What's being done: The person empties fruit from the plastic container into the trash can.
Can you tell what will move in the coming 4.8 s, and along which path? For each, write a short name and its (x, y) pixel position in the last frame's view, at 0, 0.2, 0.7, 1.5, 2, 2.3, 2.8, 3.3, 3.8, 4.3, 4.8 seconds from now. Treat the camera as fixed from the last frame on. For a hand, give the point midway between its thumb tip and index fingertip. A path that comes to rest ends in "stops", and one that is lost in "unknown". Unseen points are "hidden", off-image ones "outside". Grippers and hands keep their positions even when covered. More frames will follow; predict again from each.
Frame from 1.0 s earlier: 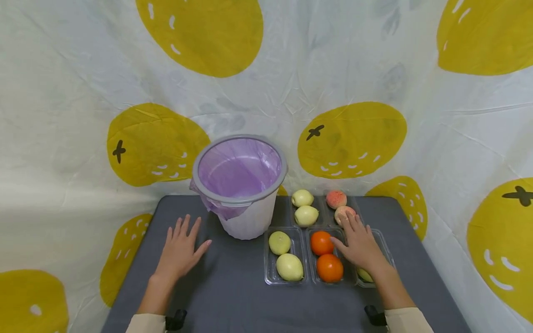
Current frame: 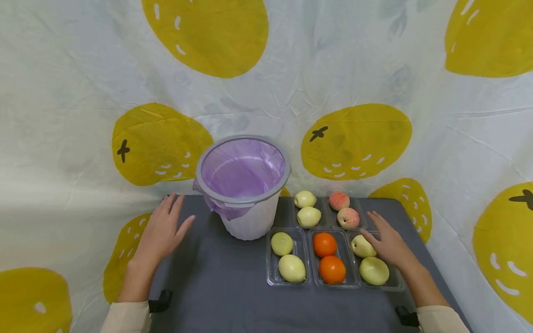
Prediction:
left hand: (192, 208) (191, 199) (196, 175) (195, 153) (201, 156) (206, 159) stops
right hand: (371, 223) (376, 224) (388, 226) (399, 235) (393, 246) (391, 253) (390, 256) (391, 257) (392, 256) (394, 257) (398, 257)

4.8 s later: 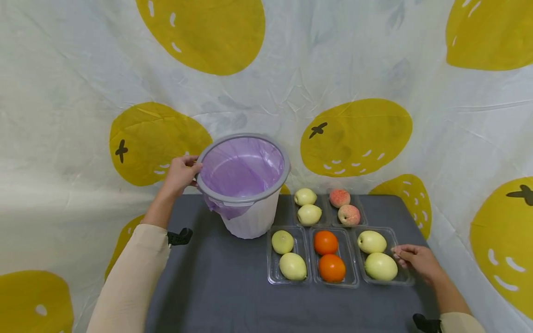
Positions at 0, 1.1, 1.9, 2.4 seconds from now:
clear plastic container: (383, 256) (367, 234) (350, 209) (341, 187)
small pale yellow pear: (371, 242) (355, 221) (339, 196) (329, 175)
large pale yellow pear: (381, 266) (365, 246) (347, 220) (338, 198)
right hand: (400, 254) (384, 228) (368, 202) (360, 181)

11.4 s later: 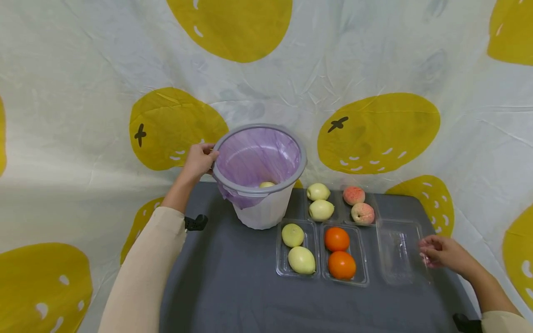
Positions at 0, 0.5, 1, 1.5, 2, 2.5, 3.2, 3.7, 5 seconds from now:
clear plastic container: (402, 252) (401, 261) stops
right hand: (427, 250) (425, 260) (424, 259) (431, 246) (419, 236) (391, 237) (372, 247) (366, 251) (368, 250)

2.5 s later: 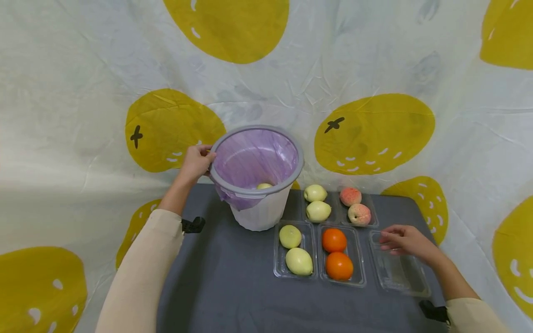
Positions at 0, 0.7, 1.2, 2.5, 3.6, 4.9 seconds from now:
clear plastic container: (341, 254) (341, 254) (341, 254) (342, 252) (348, 232) (354, 187)
orange: (334, 240) (334, 240) (334, 240) (336, 238) (342, 218) (347, 173)
orange: (339, 266) (339, 266) (339, 266) (341, 264) (345, 244) (350, 198)
right hand: (388, 236) (370, 247) (365, 251) (366, 250) (373, 231) (380, 186)

